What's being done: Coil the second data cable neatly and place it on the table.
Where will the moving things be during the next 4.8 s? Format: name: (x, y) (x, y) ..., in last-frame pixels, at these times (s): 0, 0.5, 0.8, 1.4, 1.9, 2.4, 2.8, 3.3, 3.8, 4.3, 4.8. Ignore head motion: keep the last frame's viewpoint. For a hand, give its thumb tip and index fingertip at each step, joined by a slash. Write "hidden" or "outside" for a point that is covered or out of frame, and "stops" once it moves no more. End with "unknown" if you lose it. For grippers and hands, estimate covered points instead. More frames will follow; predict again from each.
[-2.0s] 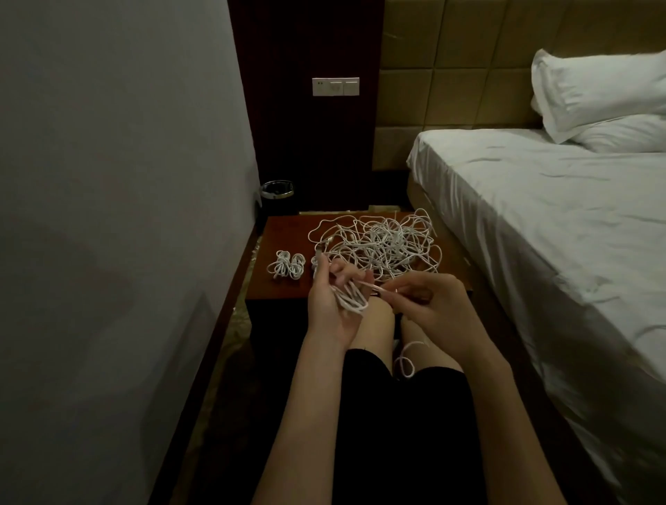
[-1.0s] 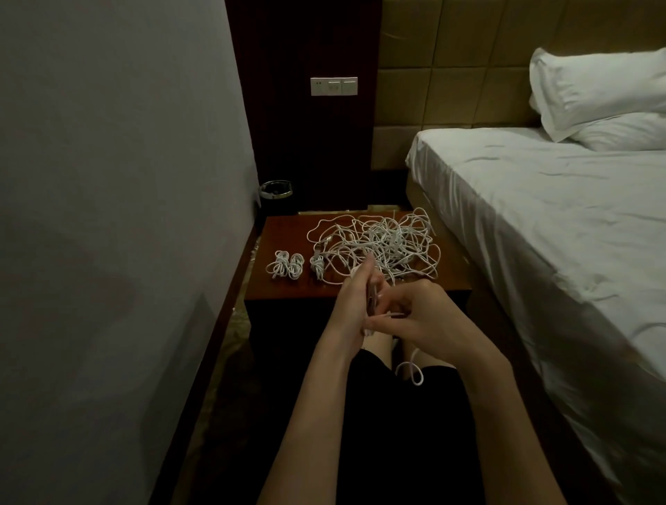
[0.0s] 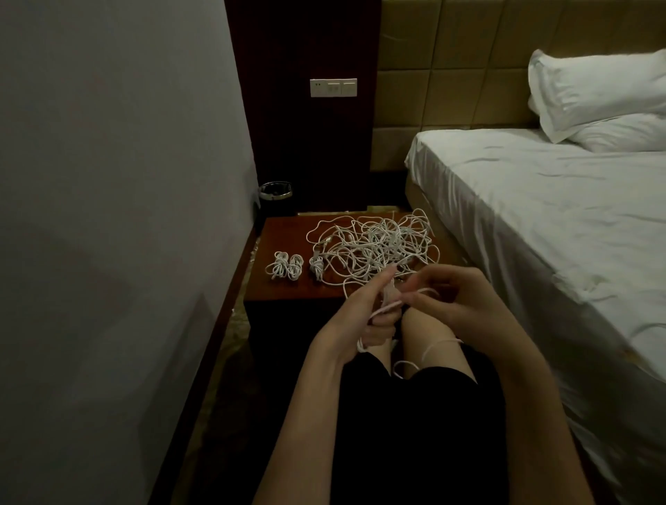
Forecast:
white data cable: (377, 314) (383, 321) (375, 300) (364, 290) (370, 276) (371, 284) (384, 257) (377, 274) (386, 259) (403, 284) (380, 273)
left hand: (399, 263)/(389, 307) (419, 280)/(409, 319) (374, 253)/(407, 261) (337, 235)/(358, 269) (385, 249)/(400, 264) (366, 251)/(353, 289) (361, 218)/(356, 260) (369, 241)/(362, 281) (365, 227)/(364, 267) (393, 247)/(385, 279) (380, 238)/(375, 278)
right hand: (401, 296)/(397, 290) (407, 271)/(399, 277) (396, 281)/(392, 274) (359, 302)/(362, 278) (369, 280)/(369, 282) (372, 284)/(378, 306) (368, 278)/(372, 311) (392, 259)/(390, 279) (379, 271)/(386, 311) (400, 266)/(391, 282) (379, 260)/(384, 299)

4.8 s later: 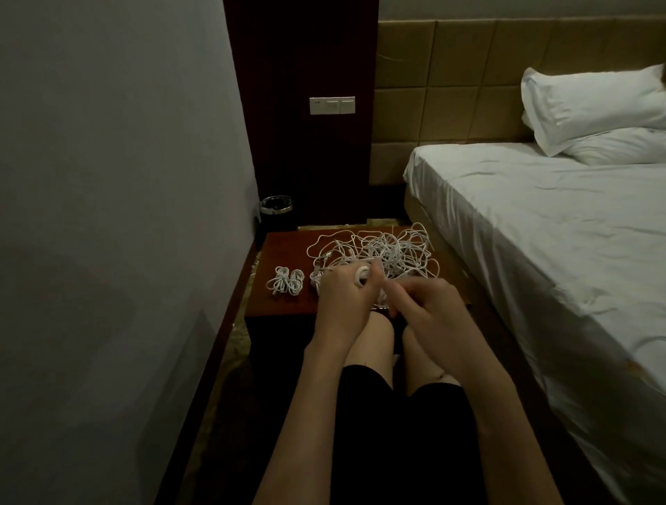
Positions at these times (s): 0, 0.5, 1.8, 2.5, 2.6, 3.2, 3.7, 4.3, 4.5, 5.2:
white data cable: (381, 291) (384, 282) (377, 280) (387, 295) (382, 298) (381, 297) (371, 286) (377, 288) (376, 290) (397, 287)
left hand: (380, 255)/(375, 295) (367, 249)/(364, 286) (355, 252)/(363, 287) (377, 276)/(375, 283) (379, 277)/(378, 268) (382, 284)/(396, 286) (370, 276)/(384, 276) (381, 275)/(393, 271) (378, 277)/(393, 279) (403, 275)/(403, 271)
right hand: (380, 278)/(385, 316) (389, 292)/(397, 321) (387, 281)/(383, 309) (392, 289)/(401, 312) (387, 291)/(391, 310) (384, 281)/(376, 307) (376, 290)/(374, 297) (389, 289)/(389, 279) (387, 298)/(388, 284) (405, 272)/(399, 273)

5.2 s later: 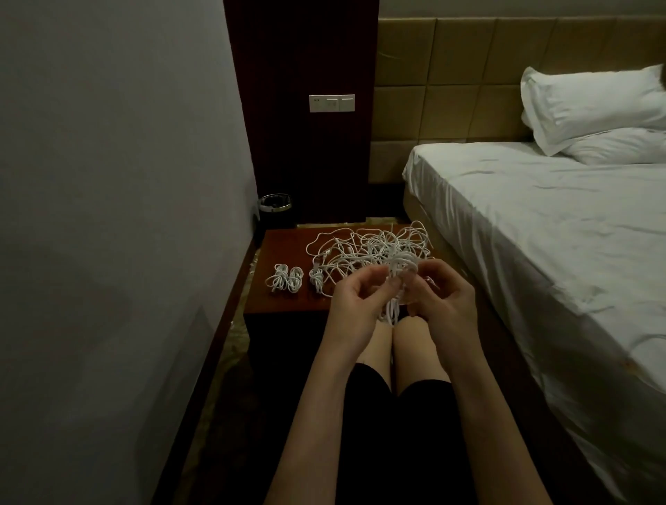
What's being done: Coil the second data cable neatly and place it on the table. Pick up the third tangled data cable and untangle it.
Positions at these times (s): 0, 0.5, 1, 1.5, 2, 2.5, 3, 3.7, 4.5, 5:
white data cable: (396, 283) (417, 287) (416, 284) (399, 284) (377, 275) (341, 258) (299, 249) (303, 254) (309, 249) (313, 245)
white data cable with USB plug: hidden hidden hidden hidden hidden hidden hidden hidden (348, 259) (354, 184)
left hand: (403, 271)/(403, 267) (414, 280)/(418, 268) (415, 279)/(425, 265) (404, 278)/(397, 250) (379, 270)/(373, 267) (335, 271)/(339, 260) (299, 266)/(296, 260) (307, 274)/(305, 264) (332, 242)/(337, 229) (370, 194)/(370, 198)
right hand: (405, 268)/(399, 269) (416, 267)/(420, 266) (419, 266)/(416, 267) (406, 266)/(401, 265) (376, 281)/(378, 279) (348, 268)/(346, 260) (310, 270)/(304, 263) (312, 272)/(301, 272) (350, 259)/(353, 261) (353, 168)/(352, 174)

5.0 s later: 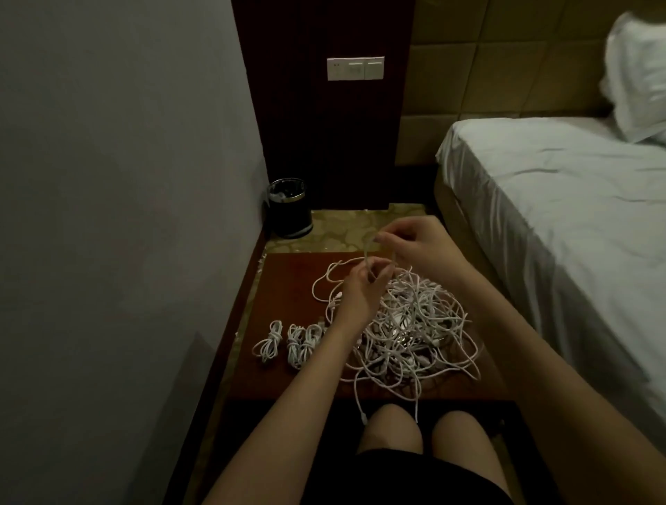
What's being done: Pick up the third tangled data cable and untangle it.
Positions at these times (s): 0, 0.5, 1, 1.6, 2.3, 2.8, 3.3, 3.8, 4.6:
white data cable with USB plug: (375, 253) (421, 171) (410, 167) (441, 172) (437, 178) (449, 131) (436, 221) (397, 214) (419, 323)
left hand: (398, 263)/(397, 267) (435, 268)/(433, 257) (406, 227)/(412, 242) (422, 229)/(427, 236) (431, 156)/(440, 167) (416, 246)/(422, 253) (402, 225)/(410, 240) (362, 228)/(378, 234) (395, 276)/(396, 316)
right hand: (374, 236)/(373, 244) (430, 125)/(420, 133) (452, 147)/(444, 160) (426, 187)/(416, 205) (411, 206)/(400, 218) (441, 154)/(428, 163) (441, 215)/(423, 219) (452, 215)/(438, 231) (427, 304)/(420, 311)

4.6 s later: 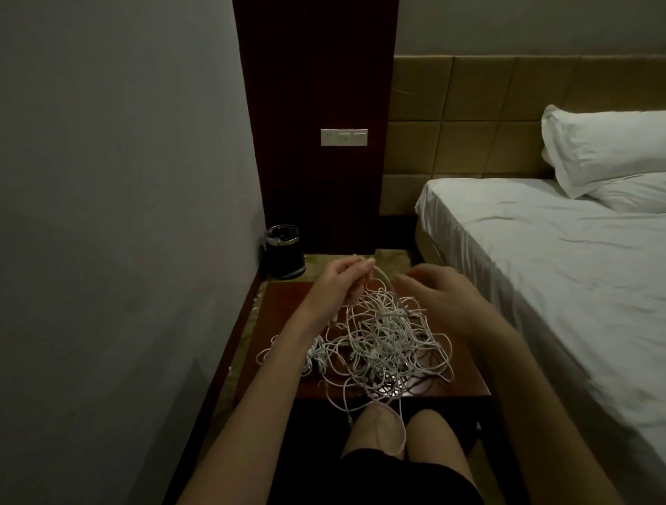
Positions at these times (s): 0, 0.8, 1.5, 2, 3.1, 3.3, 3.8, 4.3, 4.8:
white data cable with USB plug: (389, 289) (353, 391) (351, 467) (359, 473) (370, 475) (362, 466) (342, 501) outside outside
left hand: (373, 259)/(373, 282) (324, 321)/(341, 351) (330, 362)/(344, 397) (376, 399)/(379, 476) (362, 417)/(400, 431) (341, 412)/(386, 416) (312, 403)/(329, 445) (334, 408)/(346, 459) (373, 444)/(380, 498)
right hand: (393, 275)/(391, 286) (365, 401)/(365, 410) (356, 477)/(348, 465) (343, 468)/(359, 435) (396, 456)/(390, 444) (375, 463)/(365, 448) (370, 502)/outside outside (367, 491)/(368, 483)

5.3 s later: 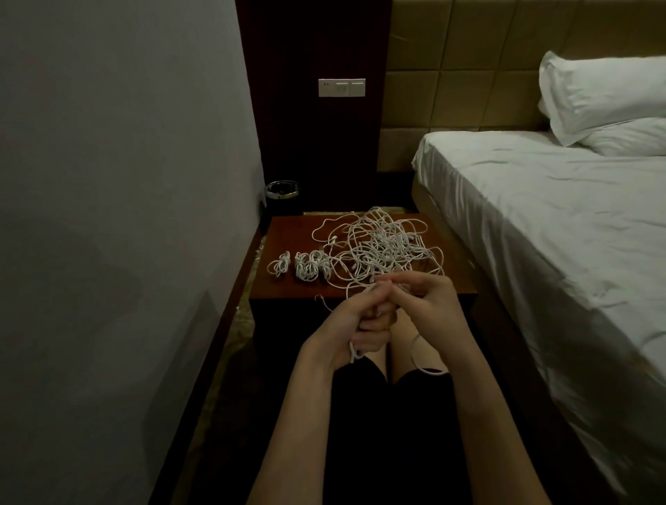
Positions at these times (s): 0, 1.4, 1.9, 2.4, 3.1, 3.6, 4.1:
white data cable with USB plug: (364, 320) (352, 307) (365, 307) (365, 317) (393, 301) (394, 307) (387, 280)
left hand: (389, 279)/(382, 310) (327, 245)/(345, 264) (369, 252)/(382, 282) (387, 266)/(381, 302) (401, 252)/(425, 296) (384, 277)/(389, 274) (373, 242)/(377, 220)
right hand: (380, 283)/(373, 277) (385, 316)/(373, 312) (349, 325)/(363, 321) (377, 306)/(374, 309) (399, 277)/(395, 274) (405, 272)/(400, 289) (370, 292)/(379, 327)

